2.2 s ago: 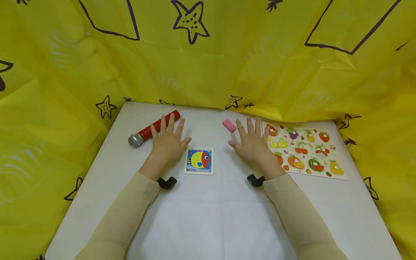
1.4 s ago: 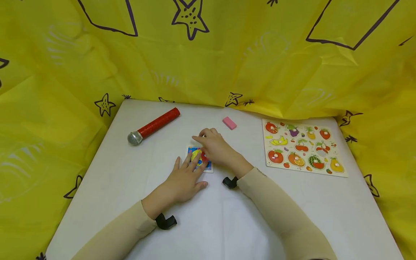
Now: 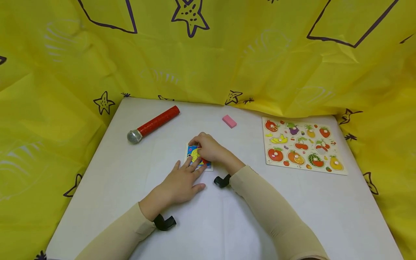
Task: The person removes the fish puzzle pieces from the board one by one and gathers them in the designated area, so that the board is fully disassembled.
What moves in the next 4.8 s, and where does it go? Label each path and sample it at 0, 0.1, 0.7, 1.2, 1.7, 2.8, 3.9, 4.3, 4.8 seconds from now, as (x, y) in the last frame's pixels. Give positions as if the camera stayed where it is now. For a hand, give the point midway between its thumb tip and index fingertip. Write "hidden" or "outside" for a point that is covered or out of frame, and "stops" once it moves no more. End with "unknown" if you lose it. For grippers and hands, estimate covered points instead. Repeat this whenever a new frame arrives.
blue corner puzzle piece with yellow patch: (192, 149) (192, 149) (192, 148) (194, 146) (216, 143) (221, 142) stops
right hand: (197, 148) (197, 148) (193, 147) (196, 144) (218, 140) (222, 137) (201, 149) stops

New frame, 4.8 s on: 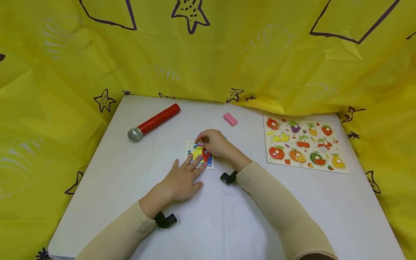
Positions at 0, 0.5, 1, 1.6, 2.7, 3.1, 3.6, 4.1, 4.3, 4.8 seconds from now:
yellow, red and blue puzzle piece with pink fin: (200, 146) (202, 142) (228, 141) (237, 141) stops
right hand: (201, 145) (205, 141) (230, 138) (241, 139) (222, 142) (210, 147) (211, 148) (210, 144) (209, 146) (215, 143)

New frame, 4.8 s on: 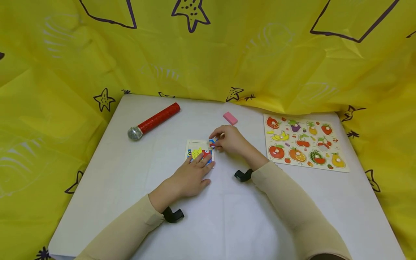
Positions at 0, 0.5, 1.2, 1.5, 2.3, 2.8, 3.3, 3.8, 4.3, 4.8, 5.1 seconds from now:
blue corner puzzle piece with red patch: (213, 143) (243, 140) (252, 141) stops
right hand: (216, 142) (246, 139) (254, 141) (256, 140) (243, 137) (205, 144) (196, 150) (196, 150) (194, 151) (194, 148) (200, 146)

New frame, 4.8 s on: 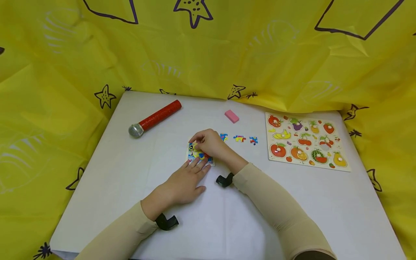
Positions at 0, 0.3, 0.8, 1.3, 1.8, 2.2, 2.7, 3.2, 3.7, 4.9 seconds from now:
blue and yellow puzzle piece with striped tail: (193, 147) (198, 146) (220, 145) (224, 150) (224, 150) (224, 150) hidden hidden hidden hidden
yellow puzzle piece with blue fin: (201, 155) (201, 155) (201, 155) (201, 155) (201, 155) (201, 155) (201, 155) (202, 152) (201, 151) (220, 146)
right hand: (195, 146) (201, 144) (223, 144) (228, 148) (228, 149) (229, 148) (212, 145) (203, 149) (203, 148) (222, 143)

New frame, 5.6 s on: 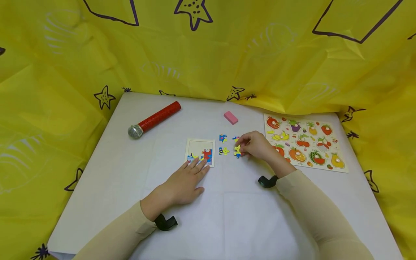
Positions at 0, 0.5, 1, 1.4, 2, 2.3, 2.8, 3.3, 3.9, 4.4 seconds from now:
red and blue puzzle piece with fish face: (207, 154) (207, 154) (207, 154) (207, 154) (208, 154) (208, 154) (208, 153) (207, 154) (211, 150) (234, 150)
right hand: (241, 149) (242, 149) (241, 148) (220, 148) (208, 153) (209, 153) (210, 150) (210, 151) (214, 148) (237, 147)

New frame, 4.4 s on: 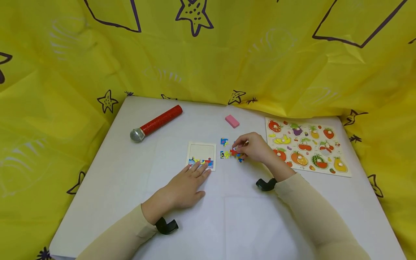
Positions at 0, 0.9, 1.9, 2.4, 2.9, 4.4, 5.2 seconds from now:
red and blue puzzle piece with fish face: (235, 153) (254, 157) stops
left hand: (211, 182) (211, 182) (211, 182) (208, 177) (192, 158) (191, 160) unknown
right hand: (238, 150) (258, 156) (255, 152) (227, 149) (199, 155) (195, 162) (195, 163)

